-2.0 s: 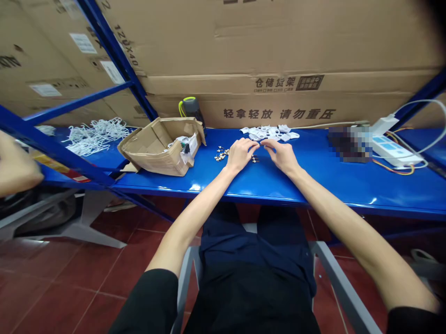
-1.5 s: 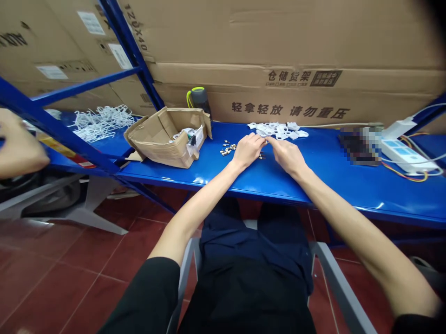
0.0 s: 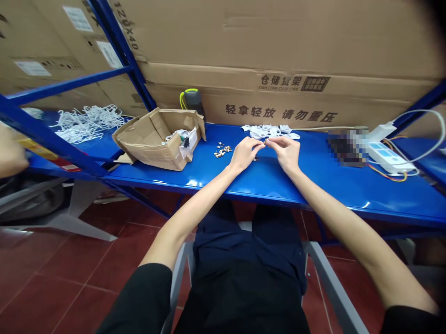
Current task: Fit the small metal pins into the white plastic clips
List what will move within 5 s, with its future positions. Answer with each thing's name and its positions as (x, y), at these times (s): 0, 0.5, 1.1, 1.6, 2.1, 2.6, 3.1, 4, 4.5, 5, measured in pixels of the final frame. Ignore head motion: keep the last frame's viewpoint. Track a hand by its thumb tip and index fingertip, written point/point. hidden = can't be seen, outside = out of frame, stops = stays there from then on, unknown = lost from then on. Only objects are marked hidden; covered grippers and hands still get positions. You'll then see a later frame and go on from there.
thin metal pin with small fittings: (266, 143) (267, 142) (267, 142) (262, 145) (263, 145) (258, 147) (255, 151) stops
left hand: (264, 146)/(265, 147) (265, 143)/(267, 144) (265, 143)/(267, 144) (259, 145)/(262, 145) (261, 146)/(263, 145) (256, 147)/(256, 148) (250, 149)/(251, 152) (240, 157)/(246, 152) (252, 183)/(247, 164) (250, 181)/(245, 164)
right hand: (266, 141)/(267, 141) (267, 138)/(266, 139) (267, 138)/(266, 139) (263, 145)/(263, 147) (264, 143)/(263, 146) (261, 148)/(259, 149) (257, 150)/(255, 152) (263, 157)/(261, 149) (263, 181)/(269, 163) (263, 180)/(270, 162)

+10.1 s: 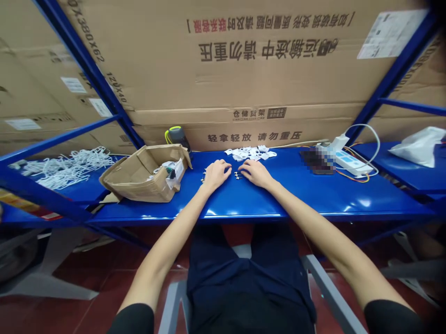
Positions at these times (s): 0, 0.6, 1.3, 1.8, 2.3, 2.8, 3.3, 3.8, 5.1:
thin metal pin with small fittings: (238, 173) (238, 173) (237, 174) (232, 170) hidden hidden hidden hidden (229, 168)
thin metal pin with small fittings: (237, 177) (237, 177) (237, 177) (237, 177) (237, 177) (237, 177) (237, 177) (239, 183) (228, 172)
left hand: (231, 169)/(232, 167) (237, 175)/(238, 175) (236, 173)/(237, 174) (231, 170)/(231, 172) (236, 175)/(234, 179) (237, 176)/(237, 177) (232, 173)/(233, 174) (240, 181)/(240, 182) (222, 172)/(222, 173)
right hand: (242, 172)/(238, 171) (240, 173)/(240, 175) (238, 176)/(238, 175) (247, 172)/(246, 171) (236, 181)/(235, 180) (237, 180)/(237, 177) (246, 174)/(244, 174) (241, 181)/(241, 182) (253, 170)/(248, 170)

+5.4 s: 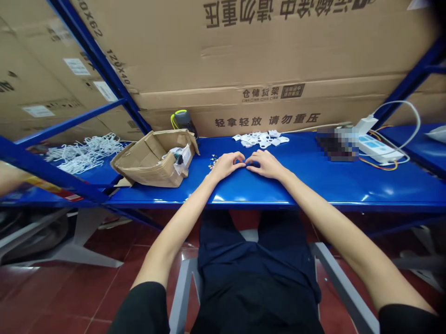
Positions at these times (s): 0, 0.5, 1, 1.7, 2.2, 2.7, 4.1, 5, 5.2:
left hand: (246, 165)/(245, 161) (245, 164)/(246, 164) (247, 166)/(248, 166) (246, 167)/(247, 168) (253, 165)/(254, 165) (255, 163)/(256, 163) (247, 165)/(250, 162) (229, 159)/(234, 160) (229, 159)/(235, 161)
right hand: (248, 167)/(245, 166) (249, 163)/(248, 165) (250, 164)/(250, 165) (257, 164)/(257, 165) (259, 164)/(260, 164) (268, 161)/(267, 161) (259, 157)/(257, 158) (249, 160)/(243, 160) (245, 161)/(241, 163)

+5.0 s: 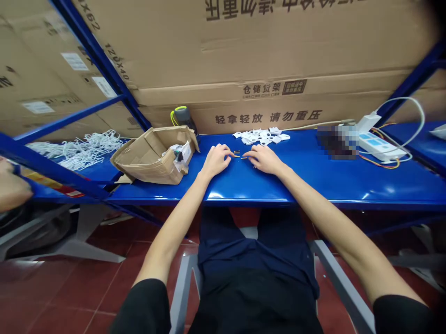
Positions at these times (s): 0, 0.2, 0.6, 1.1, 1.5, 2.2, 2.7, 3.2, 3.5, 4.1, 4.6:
left hand: (229, 156)/(235, 157) (229, 156)/(235, 159) (231, 158)/(238, 160) (240, 162)/(240, 163) (232, 157)/(232, 158) (253, 154)/(254, 154) (249, 154)/(253, 155) (253, 155)/(253, 157) (253, 153)/(252, 156) (252, 151)/(251, 154) (248, 143)/(249, 146)
right hand: (249, 158)/(243, 157) (245, 159)/(241, 161) (245, 160)/(245, 159) (242, 161)/(242, 162) (272, 143)/(267, 143) (263, 157)/(262, 157) (265, 152)/(263, 154) (261, 154)/(260, 155) (263, 151)/(260, 153) (267, 145)/(263, 144) (257, 166)/(254, 164)

